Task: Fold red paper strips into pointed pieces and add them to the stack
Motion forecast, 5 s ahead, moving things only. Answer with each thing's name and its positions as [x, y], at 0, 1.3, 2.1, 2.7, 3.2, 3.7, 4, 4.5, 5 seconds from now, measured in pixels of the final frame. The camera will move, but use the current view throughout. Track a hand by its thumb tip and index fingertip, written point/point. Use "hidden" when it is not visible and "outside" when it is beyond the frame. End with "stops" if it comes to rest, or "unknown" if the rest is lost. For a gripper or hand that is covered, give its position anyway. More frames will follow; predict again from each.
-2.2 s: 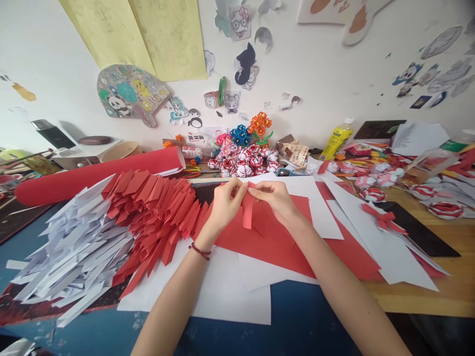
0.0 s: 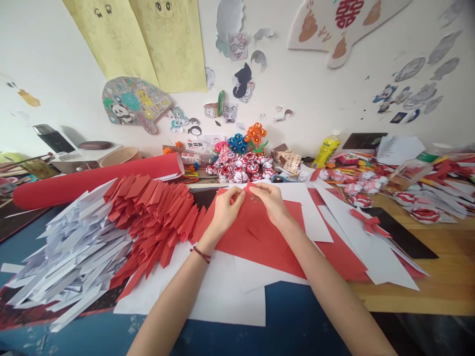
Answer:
left hand: [245, 192]/[246, 199] [257, 209]/[251, 199] [249, 196]/[251, 194] [239, 190]/[237, 193] [237, 188]/[239, 188] [239, 191]/[239, 184] [230, 182]/[234, 186] [243, 190]/[241, 193] [242, 191]/[239, 194]
right hand: [250, 187]/[250, 189] [254, 187]/[262, 195] [254, 187]/[253, 190] [242, 201]/[241, 192] [239, 198]/[240, 191] [243, 193]/[243, 191] [246, 190]/[246, 190] [245, 193]/[245, 187] [244, 197]/[241, 191]

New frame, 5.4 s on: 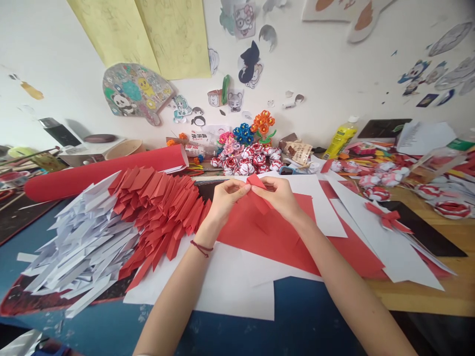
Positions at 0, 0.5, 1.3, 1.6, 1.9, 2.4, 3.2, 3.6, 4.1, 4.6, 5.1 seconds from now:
red paper strip: [258, 193] [259, 195] [259, 196] [261, 195] [261, 195] [259, 177] [251, 174] [253, 175] [253, 172] [255, 172] [257, 174]
left hand: [253, 187]/[247, 190] [249, 183]/[247, 187] [249, 184]/[246, 191] [250, 185]/[247, 200] [249, 184]/[247, 194] [248, 183]/[243, 188] [252, 187]/[248, 198] [247, 192]/[254, 186] [247, 188]/[250, 180] [248, 185]/[247, 188] [248, 185]/[246, 190]
right hand: [252, 188]/[250, 185] [252, 189]/[250, 190] [253, 188]/[260, 195] [254, 187]/[253, 188] [252, 189]/[250, 189] [262, 185]/[263, 186] [257, 183]/[257, 190] [259, 180]/[260, 188] [254, 188]/[253, 188] [254, 189]/[251, 186] [253, 190]/[249, 187]

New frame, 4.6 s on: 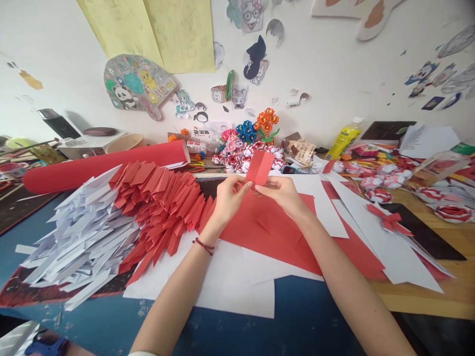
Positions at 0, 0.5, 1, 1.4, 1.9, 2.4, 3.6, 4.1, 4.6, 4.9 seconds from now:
red paper strip: [259, 170] [261, 172] [262, 172] [263, 172] [262, 171] [263, 169] [263, 174] [254, 191] [256, 195] [258, 196]
left hand: [252, 182]/[250, 186] [251, 183]/[249, 188] [252, 183]/[249, 188] [252, 184]/[248, 189] [252, 181]/[251, 189] [257, 184]/[254, 196] [253, 184]/[253, 196] [243, 180]/[244, 185] [249, 183]/[250, 186] [250, 181]/[249, 183]
right hand: [258, 187]/[254, 183] [257, 188]/[252, 185] [258, 188]/[252, 186] [258, 187]/[252, 186] [258, 186]/[254, 186] [259, 184]/[256, 183] [260, 180]/[256, 186] [249, 191]/[255, 199] [250, 191]/[252, 197] [252, 191]/[251, 196]

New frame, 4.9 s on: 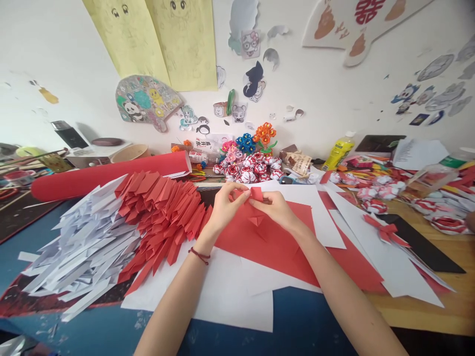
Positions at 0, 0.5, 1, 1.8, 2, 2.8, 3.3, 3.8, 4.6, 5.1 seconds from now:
red paper strip: [256, 206] [256, 206] [257, 206] [256, 208] [257, 208] [259, 208] [254, 190] [253, 186] [255, 186] [254, 182]
left hand: [249, 192]/[248, 193] [251, 193]/[249, 196] [251, 193]/[249, 197] [246, 190]/[247, 195] [247, 191]/[246, 199] [248, 192]/[241, 206] [242, 186]/[239, 190] [257, 200]/[253, 204] [249, 201]/[253, 199] [251, 197]/[245, 184]
right hand: [250, 201]/[250, 205] [250, 201]/[256, 209] [251, 198]/[261, 208] [250, 200]/[269, 208] [250, 200]/[270, 208] [251, 201]/[269, 209] [254, 198]/[253, 196] [257, 194]/[258, 200] [258, 192]/[259, 200] [256, 195]/[254, 198]

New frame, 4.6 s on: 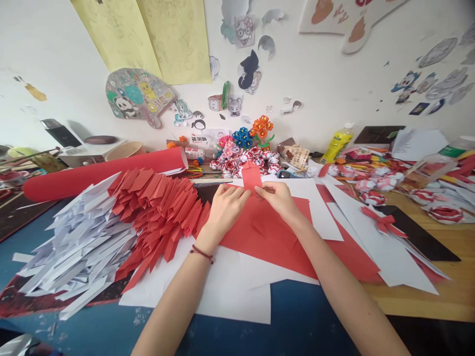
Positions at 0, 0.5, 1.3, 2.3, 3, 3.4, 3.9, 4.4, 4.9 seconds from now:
red paper strip: [252, 180] [250, 177] [251, 177] [253, 178] [253, 178] [254, 177] [258, 177] [253, 193] [250, 205]
left hand: [245, 196]/[250, 194] [247, 192]/[242, 179] [247, 189]/[244, 194] [249, 192]/[247, 196] [252, 193]/[248, 200] [252, 193]/[250, 201] [248, 190]/[248, 199] [242, 195]/[242, 196] [239, 204]/[238, 203]
right hand: [255, 186]/[256, 195] [252, 189]/[251, 193] [250, 192]/[246, 189] [251, 192]/[248, 191] [253, 192]/[252, 193] [252, 190]/[251, 191] [251, 189]/[252, 191] [260, 187]/[260, 191] [257, 203]/[260, 202]

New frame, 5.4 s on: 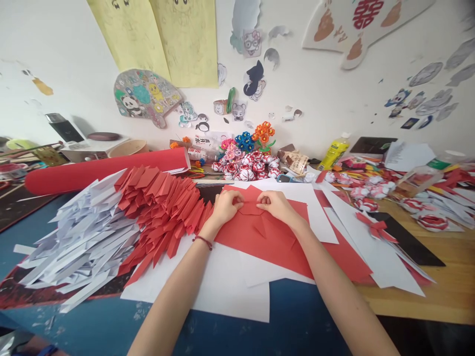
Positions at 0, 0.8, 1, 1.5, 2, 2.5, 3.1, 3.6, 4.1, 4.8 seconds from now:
left hand: [242, 204]/[243, 202] [242, 201]/[249, 204] [244, 203]/[248, 207] [245, 208]/[245, 210] [245, 210]/[243, 213] [238, 212]/[246, 207] [239, 211]/[246, 208] [241, 209]/[243, 212] [237, 208]/[246, 204] [239, 210]/[242, 205]
right hand: [258, 206]/[258, 204] [262, 204]/[254, 207] [264, 205]/[257, 211] [263, 208]/[260, 215] [267, 212]/[259, 216] [270, 210]/[257, 206] [269, 212]/[256, 207] [268, 212]/[257, 209] [263, 210]/[256, 203] [263, 212]/[260, 212]

